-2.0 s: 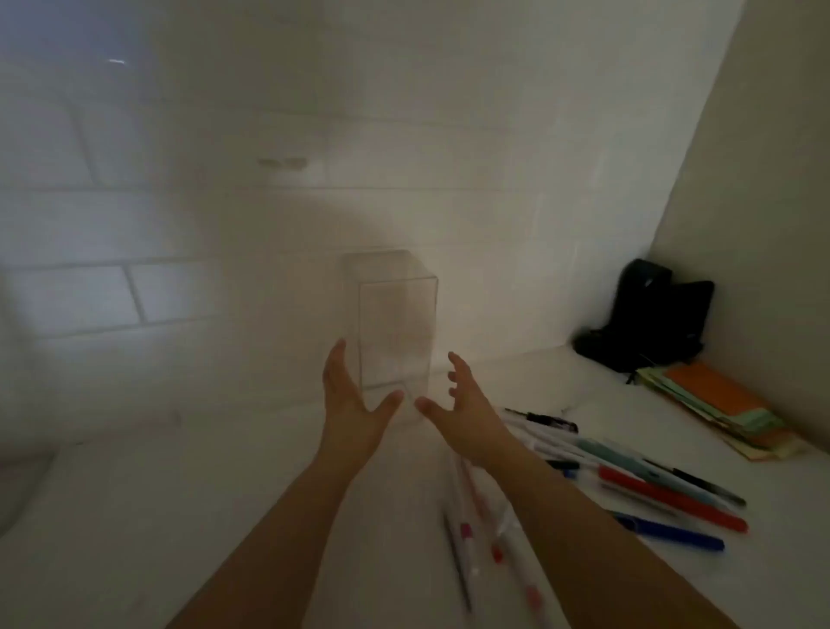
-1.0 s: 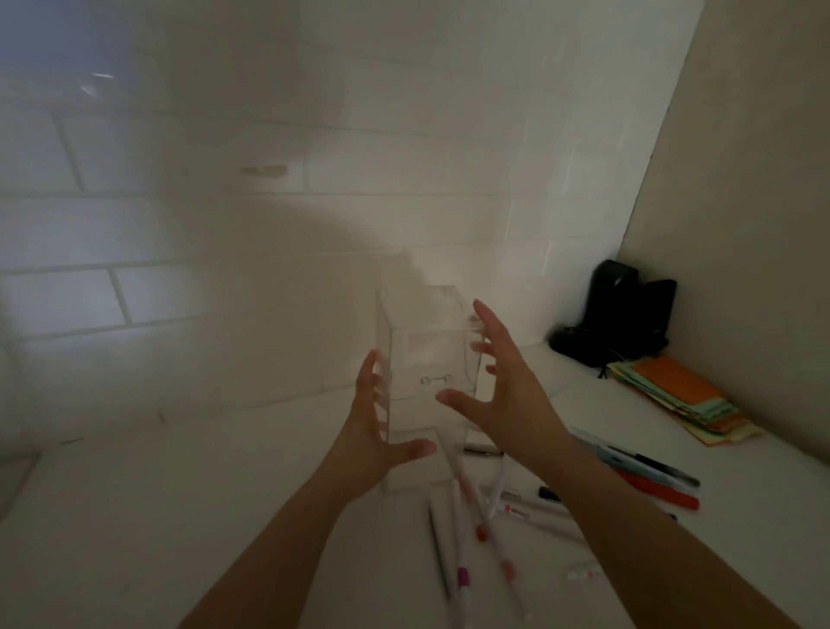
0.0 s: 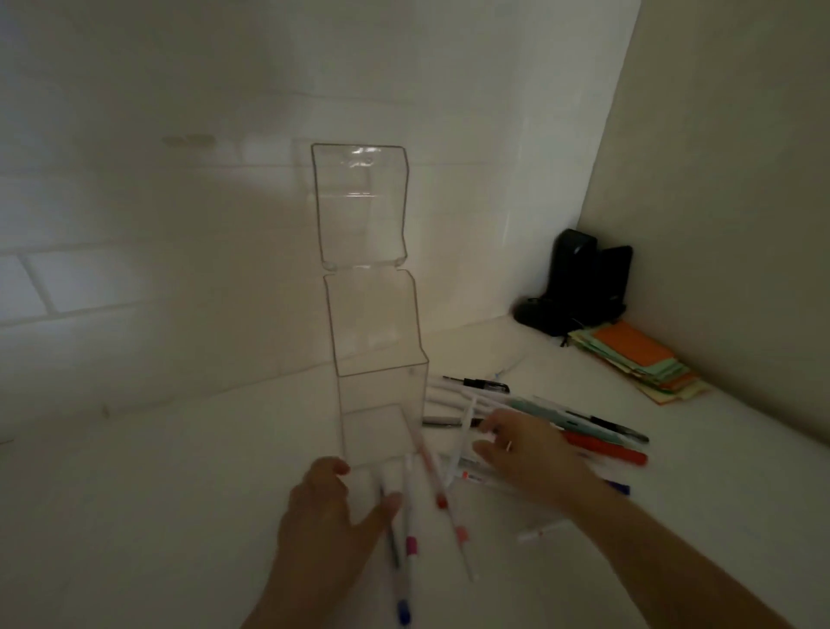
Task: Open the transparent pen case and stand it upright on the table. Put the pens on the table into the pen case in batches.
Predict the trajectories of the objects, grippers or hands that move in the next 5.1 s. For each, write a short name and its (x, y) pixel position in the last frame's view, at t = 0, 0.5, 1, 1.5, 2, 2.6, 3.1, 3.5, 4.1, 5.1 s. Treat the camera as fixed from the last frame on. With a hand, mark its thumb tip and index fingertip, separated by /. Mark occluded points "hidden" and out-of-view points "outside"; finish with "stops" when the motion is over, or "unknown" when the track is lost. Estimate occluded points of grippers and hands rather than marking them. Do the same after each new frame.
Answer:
bunch of pens with magenta and red bands: (409, 525) (415, 471) (464, 481) (363, 257) (382, 390) hidden hidden hidden hidden hidden
bunch of white and pink pens: (458, 467) (474, 416) (518, 451) (492, 281) (409, 362) hidden hidden hidden hidden hidden
pair of white pens: (480, 475) (480, 475) (480, 475) (480, 475) (480, 475) (535, 484) (497, 506) (359, 258) (388, 420) hidden
thick blue pen with a white pen: (615, 488) (615, 488) (615, 488) (615, 488) (615, 488) (615, 488) (520, 456) (490, 285) (390, 399) hidden
bunch of black, grey and white pens: (454, 420) (454, 420) (454, 420) (454, 420) (454, 420) (454, 420) (454, 420) (454, 420) (454, 420) (488, 434)
red pen with a blue-capped pen: (599, 447) (599, 447) (599, 447) (599, 447) (599, 447) (599, 447) (599, 447) (599, 447) (599, 447) (653, 476)
left hand: (398, 494)/(347, 465) (402, 484)/(403, 470) (467, 459)/(448, 451) (391, 271)/(410, 272) (412, 320)/(409, 301) (512, 480)/(536, 455) (466, 529)/(465, 513) (366, 273)/(389, 293) (381, 306)/(384, 275) (483, 430)/(479, 408)
right hand: (472, 439)/(474, 429) (477, 429)/(479, 408) (506, 469)/(501, 470) (475, 266)/(463, 283) (400, 334)/(407, 325) (565, 533)/(535, 509) (519, 462)/(507, 439) (477, 275)/(484, 262) (435, 303)/(429, 282) (559, 453)/(547, 437)

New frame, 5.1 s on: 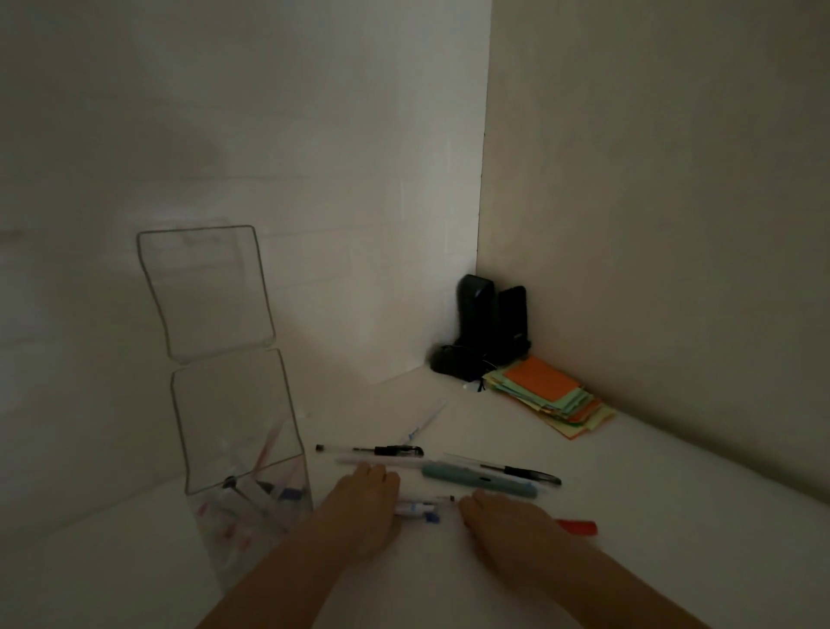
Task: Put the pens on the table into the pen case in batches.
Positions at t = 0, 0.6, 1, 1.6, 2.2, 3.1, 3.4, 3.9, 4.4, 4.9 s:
bunch of black, grey and white pens: (405, 507) (230, 352) (232, 397) (241, 437) (285, 446) (269, 452) (269, 452) (269, 452) (269, 452) hidden
red pen with a blue-capped pen: (564, 527) (347, 388) (273, 416) (283, 438) stops
black gel pen with a white pen: (373, 451) (373, 451) (373, 451) (373, 451) (373, 451) (373, 451) (398, 457) (373, 401) (180, 394) (141, 440)
teal pen with a black pen: (482, 479) (482, 479) (482, 479) (482, 479) (482, 479) (482, 479) (469, 455) (454, 496) (204, 342) (225, 373)
left hand: (394, 506)/(391, 480) (258, 363)/(252, 358) (245, 393)/(244, 388) (242, 388)/(229, 347) (253, 391)/(273, 376) (415, 501)/(403, 460) (375, 447)/(380, 437) (404, 438)/(401, 432) (245, 422)/(238, 418) (216, 398)/(198, 349)
right hand: (471, 520)/(461, 501) (333, 327)/(336, 363) (251, 372)/(259, 383) (267, 397)/(269, 381) (288, 411)/(288, 419) (473, 465)/(472, 441) (488, 479)/(477, 464) (471, 501)/(474, 491) (275, 339)/(274, 350) (269, 366)/(264, 357)

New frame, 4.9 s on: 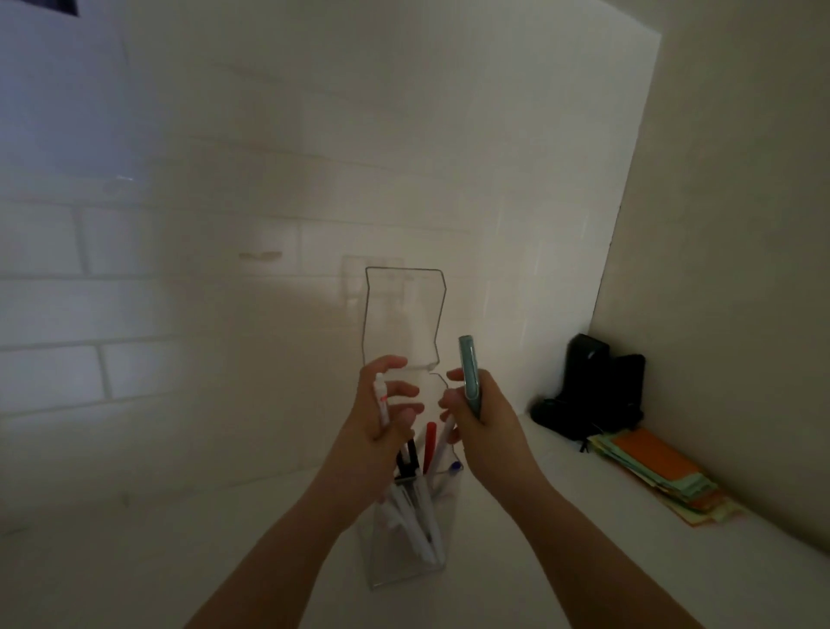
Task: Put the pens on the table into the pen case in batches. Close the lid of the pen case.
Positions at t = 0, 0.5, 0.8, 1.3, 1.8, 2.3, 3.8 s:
transparent pen case: (410, 486) (410, 486) (410, 486) (410, 486) (413, 476) (427, 494) (430, 498)
teal pen with a black pen: (467, 389) (465, 369) (457, 393) (451, 440) (446, 476) stops
thin clear pen: hidden hidden hidden hidden (540, 457) (549, 366) hidden
left hand: (412, 406)/(418, 365) (415, 412)/(426, 400) (423, 427)/(431, 399) (390, 450)/(392, 452) (422, 528)/(371, 421) (440, 553)/(381, 435) (390, 493)/(392, 451)
right hand: (447, 388)/(444, 380) (446, 369)/(447, 387) (431, 370)/(434, 385) (419, 439)/(414, 439) (524, 484)/(502, 455) (556, 342)/(572, 308) (509, 466)/(481, 445)

